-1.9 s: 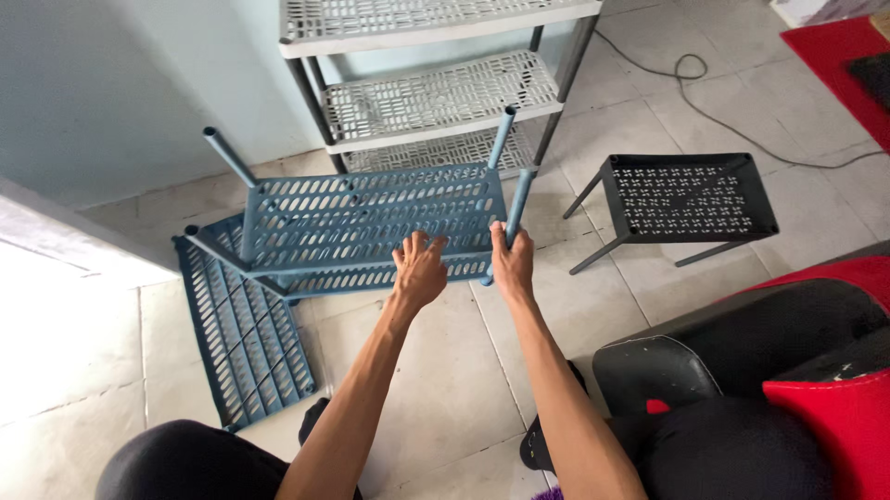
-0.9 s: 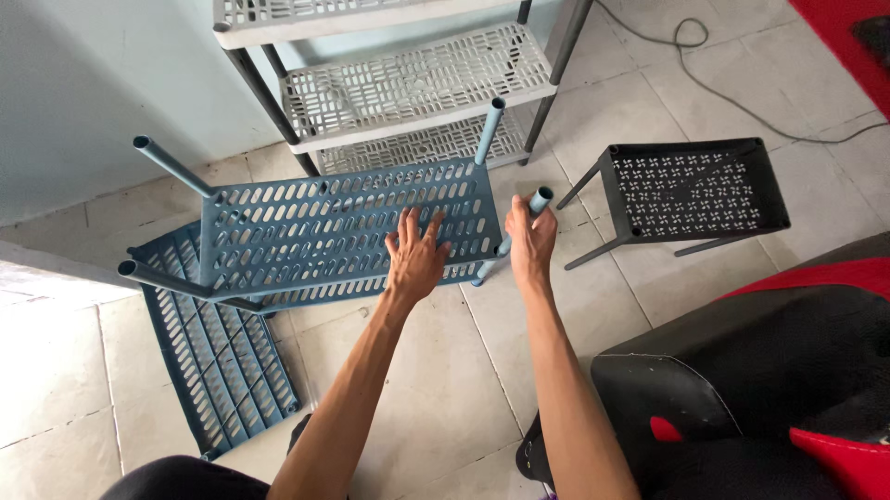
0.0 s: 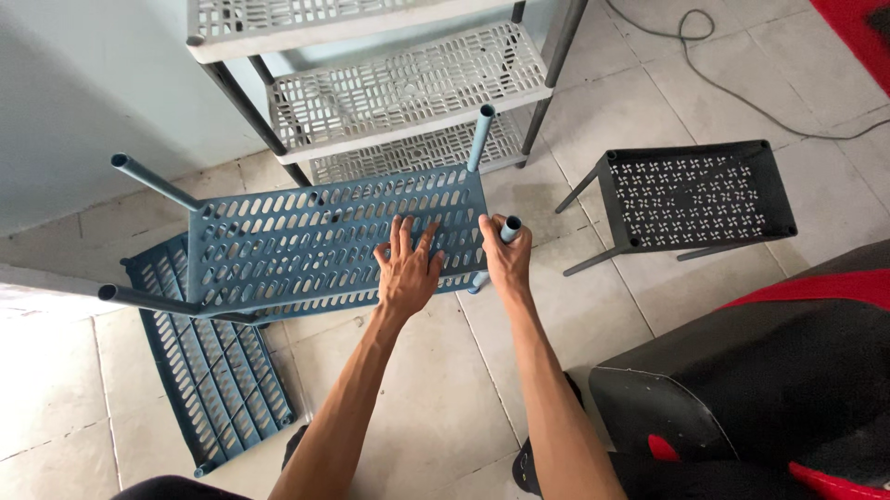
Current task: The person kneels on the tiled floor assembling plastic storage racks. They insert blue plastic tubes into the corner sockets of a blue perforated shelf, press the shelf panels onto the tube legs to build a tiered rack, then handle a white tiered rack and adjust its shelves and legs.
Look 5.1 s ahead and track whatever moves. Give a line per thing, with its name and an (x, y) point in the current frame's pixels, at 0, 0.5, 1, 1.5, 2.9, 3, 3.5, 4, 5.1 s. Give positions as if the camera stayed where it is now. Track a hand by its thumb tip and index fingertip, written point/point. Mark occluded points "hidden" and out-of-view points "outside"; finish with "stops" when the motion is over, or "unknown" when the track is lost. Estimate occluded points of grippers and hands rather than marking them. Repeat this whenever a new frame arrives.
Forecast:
left hand: (440, 254)/(431, 224) (440, 254)/(431, 224) (439, 253)/(430, 224) (440, 252)/(429, 224) (439, 253)/(430, 224) (440, 253)/(431, 223) (439, 254)/(429, 224) (440, 252)/(431, 223) (359, 294)/(355, 256)
right hand: (481, 215)/(498, 246) (490, 218)/(490, 247) (488, 223)/(485, 245) (476, 225)/(491, 250) (473, 232)/(489, 255) (474, 234)/(487, 255) (476, 237)/(493, 258) (471, 234)/(486, 260) (383, 299)/(388, 264)

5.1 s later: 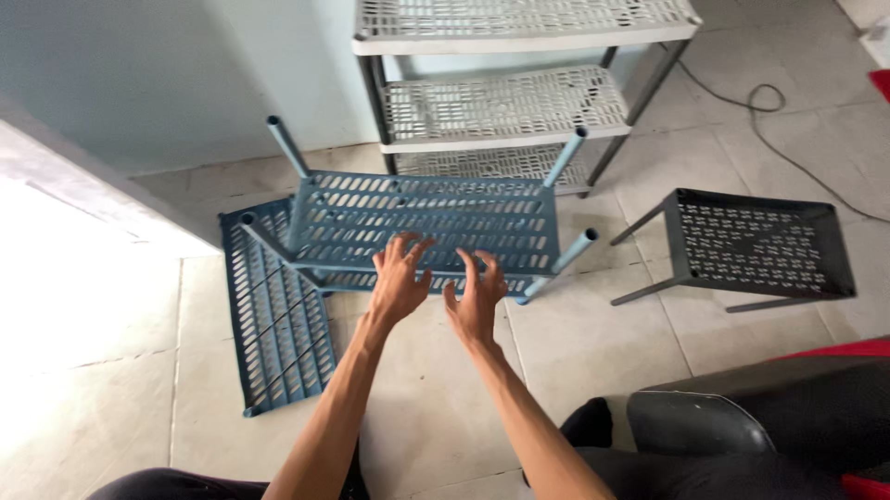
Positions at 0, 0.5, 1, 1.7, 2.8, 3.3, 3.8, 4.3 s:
blue perforated shelf panel: (278, 308) (278, 308) (278, 308) (278, 308) (262, 298) (276, 299) (233, 302) (248, 314)
left hand: (428, 276)/(432, 241) (394, 283)/(387, 250) (413, 289)/(408, 247) (270, 325)/(278, 316) (245, 372)/(214, 354) (248, 367)/(241, 354) (226, 375)/(206, 351) (240, 398)/(227, 363)
right hand: (449, 283)/(461, 251) (443, 269)/(436, 250) (459, 266)/(453, 247) (338, 317)/(325, 302) (307, 343)/(297, 310) (336, 331)/(333, 308) (269, 336)/(264, 323) (227, 331)/(248, 309)

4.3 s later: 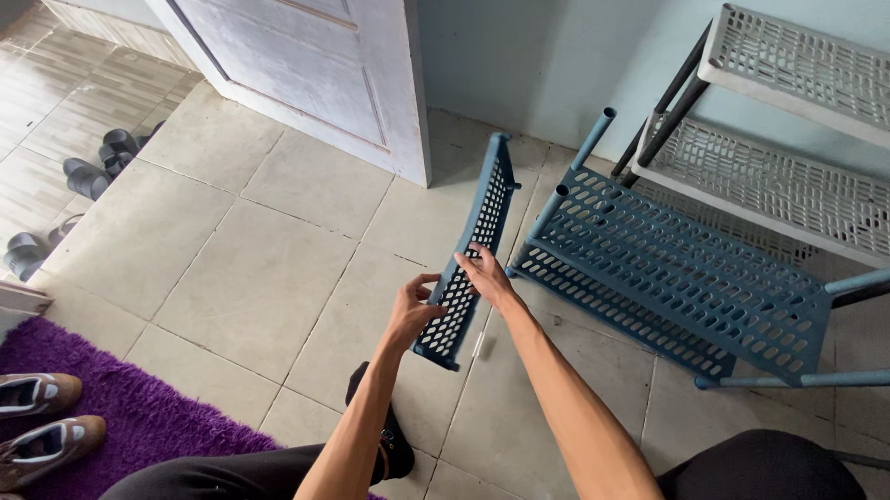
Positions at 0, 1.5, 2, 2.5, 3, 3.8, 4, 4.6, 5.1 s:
blue perforated shelf panel: (471, 250) (692, 171) (789, 234) (796, 251) (810, 263) (801, 264) (802, 263) (787, 252) (783, 250)
left hand: (442, 312)/(442, 279) (497, 241)/(486, 240) (586, 233)/(579, 226) (628, 207)/(633, 208) (652, 226)/(639, 218) (734, 290)/(733, 273) (734, 287)/(731, 269) (718, 272)/(712, 252) (623, 266)/(611, 246)
right hand: (456, 255)/(466, 245) (624, 238)/(643, 221) (743, 280)/(770, 261) (830, 310)/(820, 307) (864, 333)/(855, 325) (852, 333)/(843, 327) (854, 333)/(842, 323) (868, 338)/(856, 333) (861, 324)/(853, 317)

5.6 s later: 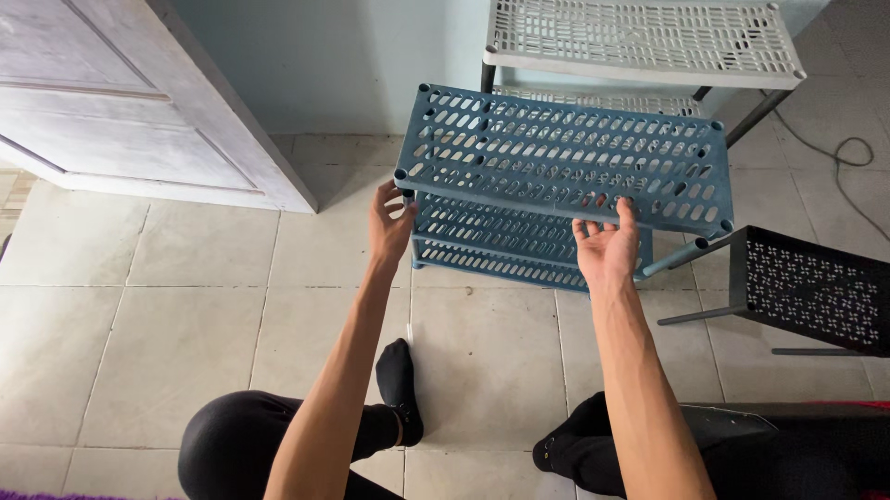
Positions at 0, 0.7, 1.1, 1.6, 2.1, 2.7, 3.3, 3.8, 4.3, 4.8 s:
blue perforated shelf panel: (566, 158) (564, 161) (565, 161) (561, 160) (573, 167) (564, 153) (548, 156) (537, 157) stops
left hand: (417, 205)/(398, 180) (411, 199)/(406, 184) (415, 221)/(390, 179) (498, 204)/(502, 169) (606, 201)/(614, 182) (644, 170)/(645, 159) (659, 119)/(662, 103) (652, 114)/(644, 115) stops
right hand: (626, 201)/(618, 193) (625, 206)/(621, 200) (624, 207)/(619, 202) (615, 211)/(606, 207) (619, 235)/(625, 242) (696, 172)/(704, 160) (722, 126)/(723, 118) (712, 121)/(692, 132) (709, 122)/(691, 129) (707, 123)/(684, 135)

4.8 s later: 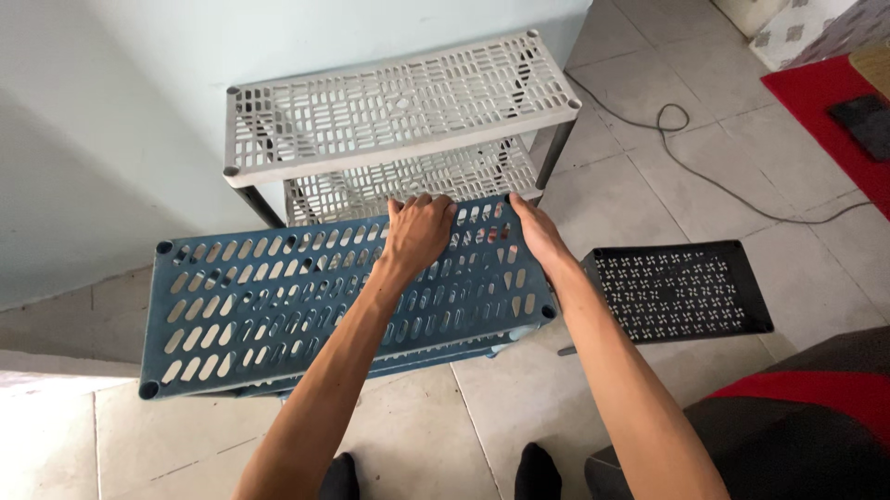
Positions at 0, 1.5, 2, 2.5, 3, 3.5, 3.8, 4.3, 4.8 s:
blue perforated shelf panel: (348, 290) (344, 291) (348, 290) (362, 300) (358, 306) stops
left hand: (451, 206)/(448, 206) (453, 206)/(446, 210) (471, 219)/(462, 184) (502, 283)/(498, 246) (508, 356)/(530, 303) (497, 347)/(536, 308) (483, 333)/(537, 309) (466, 341)/(529, 307) (464, 347)/(525, 306)
right hand: (518, 195)/(504, 205) (510, 191)/(499, 216) (526, 198)/(508, 205) (556, 267)/(551, 269) (565, 302)/(553, 292) (560, 307)/(544, 301) (551, 305)/(531, 317) (547, 301)/(527, 311) (549, 301)/(520, 304)

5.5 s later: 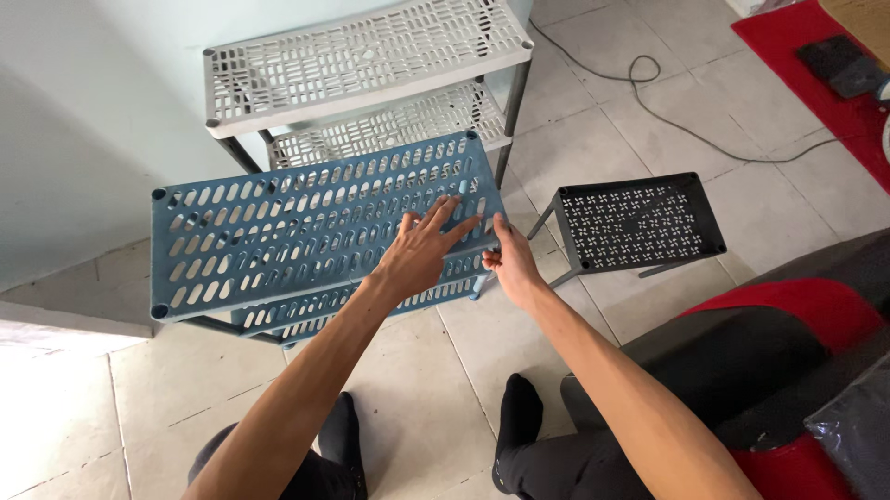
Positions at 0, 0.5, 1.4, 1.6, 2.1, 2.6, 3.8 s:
light blue plastic tube: (492, 256) (495, 255) (496, 255) (496, 254) (494, 255) (473, 266) (473, 266)
left hand: (427, 254)/(478, 215) (432, 259)/(476, 214) (435, 256)/(476, 213) (439, 258)/(476, 213) (441, 261)/(472, 213) (357, 288)/(369, 232) (189, 329)/(141, 280)
right hand: (501, 214)/(484, 225) (508, 211)/(490, 219) (512, 212)/(492, 228) (512, 214)/(490, 223) (504, 214)/(500, 225) (404, 263)/(406, 216) (265, 293)/(172, 288)

